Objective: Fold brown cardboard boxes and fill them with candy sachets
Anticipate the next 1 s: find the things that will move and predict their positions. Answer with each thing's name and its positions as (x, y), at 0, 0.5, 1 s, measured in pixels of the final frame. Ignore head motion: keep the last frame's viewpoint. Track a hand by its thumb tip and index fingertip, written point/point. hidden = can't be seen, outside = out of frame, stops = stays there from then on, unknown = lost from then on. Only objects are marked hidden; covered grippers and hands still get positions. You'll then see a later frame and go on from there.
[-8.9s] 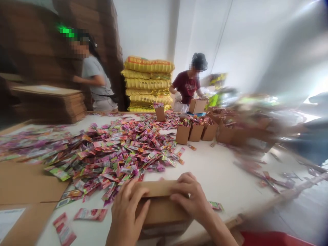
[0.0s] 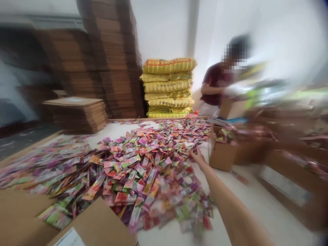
bunch of colorful candy sachets: (177, 178) (150, 181) (131, 232)
right hand: (186, 150)/(189, 149) (141, 196)/(135, 183) outside/(106, 218)

